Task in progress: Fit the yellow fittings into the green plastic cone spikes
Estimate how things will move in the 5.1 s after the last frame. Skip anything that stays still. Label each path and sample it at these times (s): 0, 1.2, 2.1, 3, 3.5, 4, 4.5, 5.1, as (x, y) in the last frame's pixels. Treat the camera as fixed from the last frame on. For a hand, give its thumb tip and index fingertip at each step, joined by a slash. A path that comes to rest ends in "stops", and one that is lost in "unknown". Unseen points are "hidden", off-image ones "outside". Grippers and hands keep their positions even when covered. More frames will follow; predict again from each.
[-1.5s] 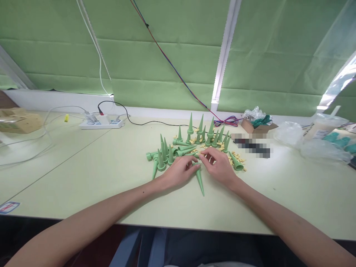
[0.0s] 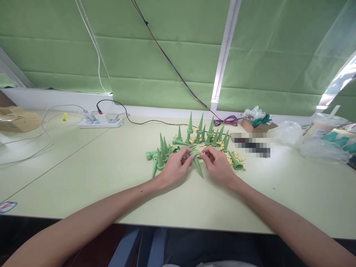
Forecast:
green plastic cone spike: (197, 164) (197, 154) (196, 155) (196, 155) (199, 154) (199, 157) (198, 160) (198, 152)
left hand: (195, 155)/(194, 157) (195, 157)/(194, 149) (196, 156)/(191, 165) (196, 161)/(201, 155) (195, 158)/(194, 148) (196, 156)/(193, 162) (200, 161)/(192, 164) (198, 160)/(195, 155)
right hand: (201, 153)/(202, 159) (205, 150)/(213, 162) (204, 153)/(205, 159) (204, 152)/(211, 164) (206, 150)/(209, 161) (206, 150)/(208, 160) (205, 151)/(212, 162) (206, 150)/(211, 163)

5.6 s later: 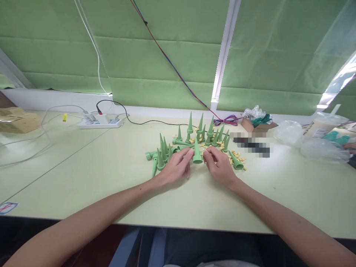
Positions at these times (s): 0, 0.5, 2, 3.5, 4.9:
left hand: (193, 151)/(192, 162) (199, 157)/(191, 162) (195, 152)/(193, 168) (200, 161)/(196, 162) (195, 154)/(188, 174)

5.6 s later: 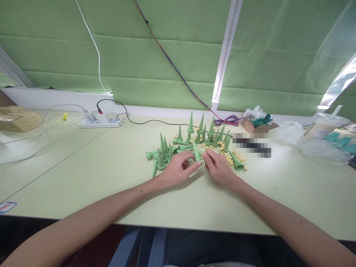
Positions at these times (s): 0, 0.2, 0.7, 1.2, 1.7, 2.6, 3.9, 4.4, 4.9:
left hand: (202, 162)/(192, 168) (202, 163)/(193, 166) (201, 164)/(195, 164) (200, 162)/(198, 159) (197, 156)/(195, 162) (198, 156)/(192, 166) (200, 163)/(192, 161) (200, 165)/(195, 159) (199, 165)/(198, 159)

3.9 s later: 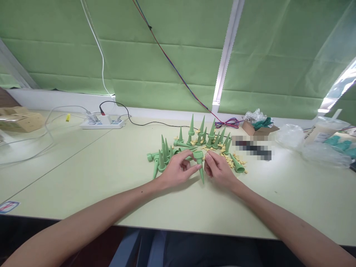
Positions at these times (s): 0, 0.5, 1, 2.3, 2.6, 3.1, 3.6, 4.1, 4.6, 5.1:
left hand: (201, 165)/(193, 163) (201, 167)/(196, 161) (200, 167)/(199, 161) (194, 153)/(195, 168) (195, 154)/(189, 175) (198, 158)/(190, 172) (201, 164)/(193, 170) (203, 168)/(193, 170) stops

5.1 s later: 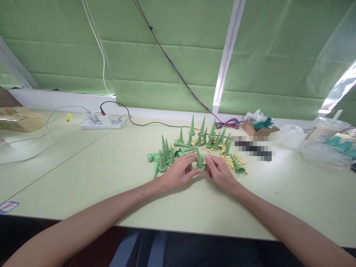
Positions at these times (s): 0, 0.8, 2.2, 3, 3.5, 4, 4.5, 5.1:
left hand: (203, 170)/(193, 172) (201, 163)/(199, 158) (199, 159)/(193, 173) (203, 166)/(191, 167) (201, 167)/(197, 163) (198, 165)/(197, 157) (195, 155)/(193, 168) (198, 153)/(200, 172)

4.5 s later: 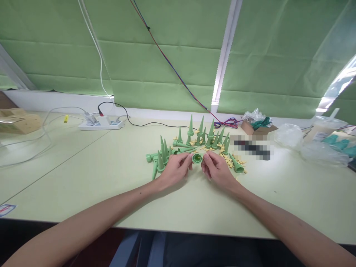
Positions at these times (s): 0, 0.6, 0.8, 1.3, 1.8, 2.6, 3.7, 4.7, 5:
green plastic cone spike: (197, 159) (195, 163) (195, 163) (195, 160) (196, 158) (196, 157) (199, 156) (200, 165) (200, 167)
left hand: (194, 155)/(192, 169) (197, 153)/(199, 172) (197, 154)/(199, 169) (199, 158)/(194, 169) (200, 162)/(193, 168) (201, 165)/(195, 163) (196, 154)/(195, 168) (200, 162)/(196, 171) (201, 166)/(193, 169)
right hand: (204, 154)/(206, 167) (200, 158)/(202, 170) (200, 159)/(202, 170) (200, 158)/(205, 169) (200, 157)/(206, 171) (201, 155)/(207, 173) (204, 153)/(206, 166) (204, 155)/(208, 172) (204, 155)/(211, 172)

